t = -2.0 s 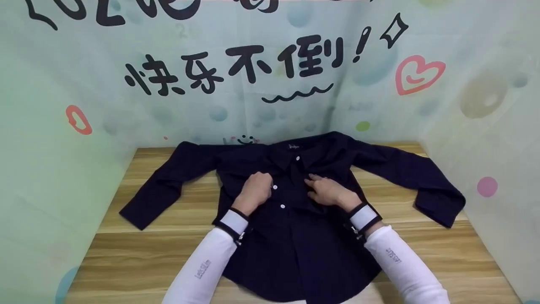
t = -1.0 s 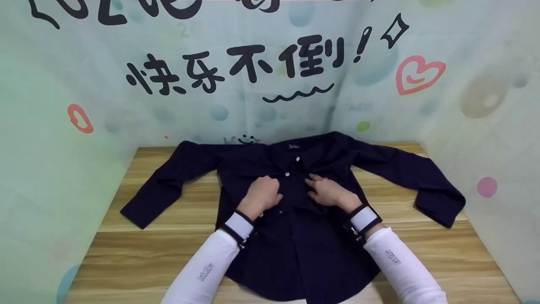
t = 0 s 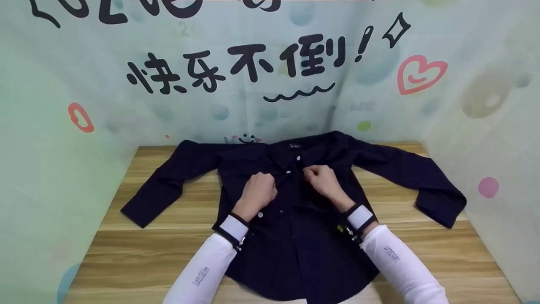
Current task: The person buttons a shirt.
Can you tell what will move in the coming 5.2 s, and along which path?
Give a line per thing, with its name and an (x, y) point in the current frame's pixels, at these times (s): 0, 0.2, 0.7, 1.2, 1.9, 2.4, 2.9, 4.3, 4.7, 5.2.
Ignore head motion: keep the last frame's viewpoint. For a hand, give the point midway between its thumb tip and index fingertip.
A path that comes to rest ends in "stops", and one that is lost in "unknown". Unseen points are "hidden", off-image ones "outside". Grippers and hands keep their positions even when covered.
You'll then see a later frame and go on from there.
left hand: (269, 184) (268, 182) (273, 196) (277, 194) (280, 163) (282, 166) stops
right hand: (301, 166) (293, 167) (287, 154) (286, 163) (288, 165) (287, 164) (292, 163) (325, 171) (311, 171) (305, 173)

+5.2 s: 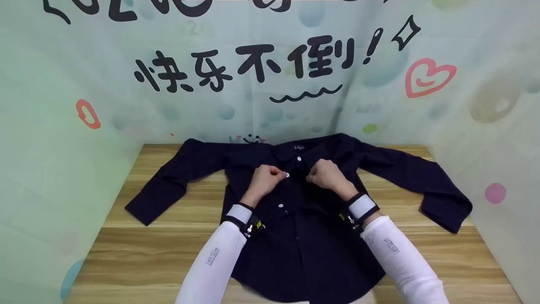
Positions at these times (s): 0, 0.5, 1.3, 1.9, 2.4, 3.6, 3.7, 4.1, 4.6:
right hand: (310, 175) (302, 167) (297, 166) stops

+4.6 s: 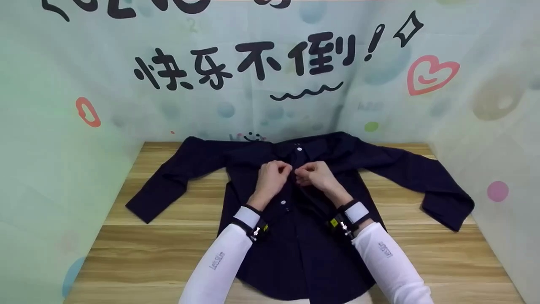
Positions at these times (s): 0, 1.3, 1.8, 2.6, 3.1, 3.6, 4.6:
left hand: (289, 161) (289, 167) (272, 188) (269, 183) (277, 188) (276, 194) (277, 173)
right hand: (294, 166) (295, 169) (311, 184) (308, 179) (304, 176) (298, 184) (288, 175)

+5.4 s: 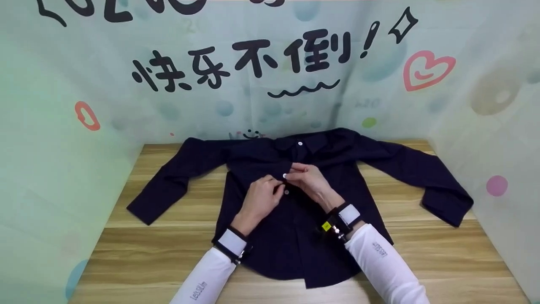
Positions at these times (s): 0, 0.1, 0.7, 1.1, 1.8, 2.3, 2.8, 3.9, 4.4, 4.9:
left hand: (282, 178) (280, 177) (279, 169) (280, 171) (278, 173) (276, 172) (281, 173) (289, 169) (287, 168) (286, 173)
right hand: (284, 164) (285, 164) (282, 167) (282, 168) (298, 176) (310, 188) (303, 174) (294, 164) (293, 164) (289, 171)

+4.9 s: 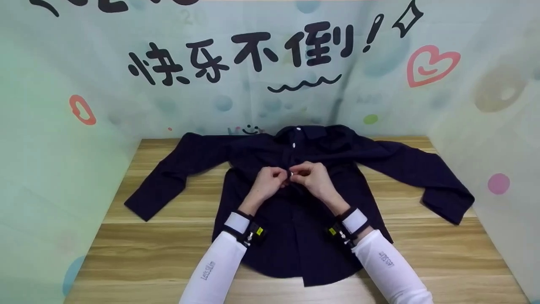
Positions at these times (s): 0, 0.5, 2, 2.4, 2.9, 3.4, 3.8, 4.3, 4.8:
left hand: (286, 169) (286, 166) (283, 167) (268, 189) (268, 186) (277, 201) (274, 206) (264, 210) (260, 221)
right hand: (288, 167) (288, 166) (298, 164) (315, 183) (308, 178) (306, 186) (308, 213) (321, 219) (324, 229)

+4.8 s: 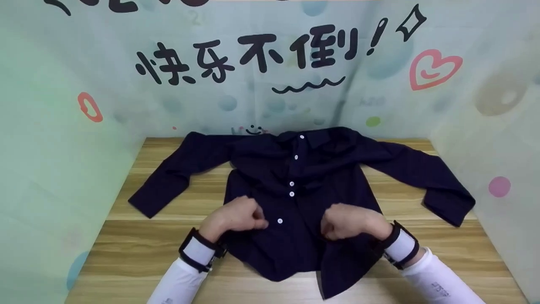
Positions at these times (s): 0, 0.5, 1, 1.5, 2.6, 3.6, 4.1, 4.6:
left hand: (263, 219) (271, 210) (275, 214) (279, 175) (277, 179) stops
right hand: (326, 228) (293, 191) (285, 180) (286, 175) (304, 205) (356, 199) (320, 195) (315, 193)

